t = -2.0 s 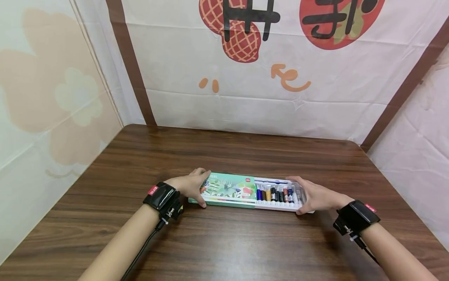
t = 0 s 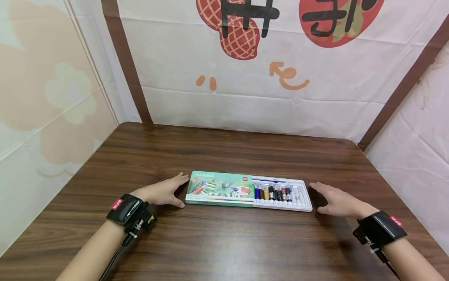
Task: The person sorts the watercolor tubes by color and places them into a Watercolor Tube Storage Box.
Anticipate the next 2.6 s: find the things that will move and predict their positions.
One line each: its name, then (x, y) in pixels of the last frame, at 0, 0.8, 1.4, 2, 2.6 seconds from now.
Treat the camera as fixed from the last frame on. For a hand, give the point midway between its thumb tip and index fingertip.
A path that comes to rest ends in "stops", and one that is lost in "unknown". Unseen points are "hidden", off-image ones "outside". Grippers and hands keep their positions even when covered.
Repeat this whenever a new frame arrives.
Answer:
green watercolor box sleeve: (221, 189) (230, 190) (238, 191) (241, 192) (244, 191)
left hand: (180, 190) (192, 191) (198, 192) (200, 189) (207, 189)
right hand: (301, 195) (284, 195) (278, 195) (277, 196) (273, 196)

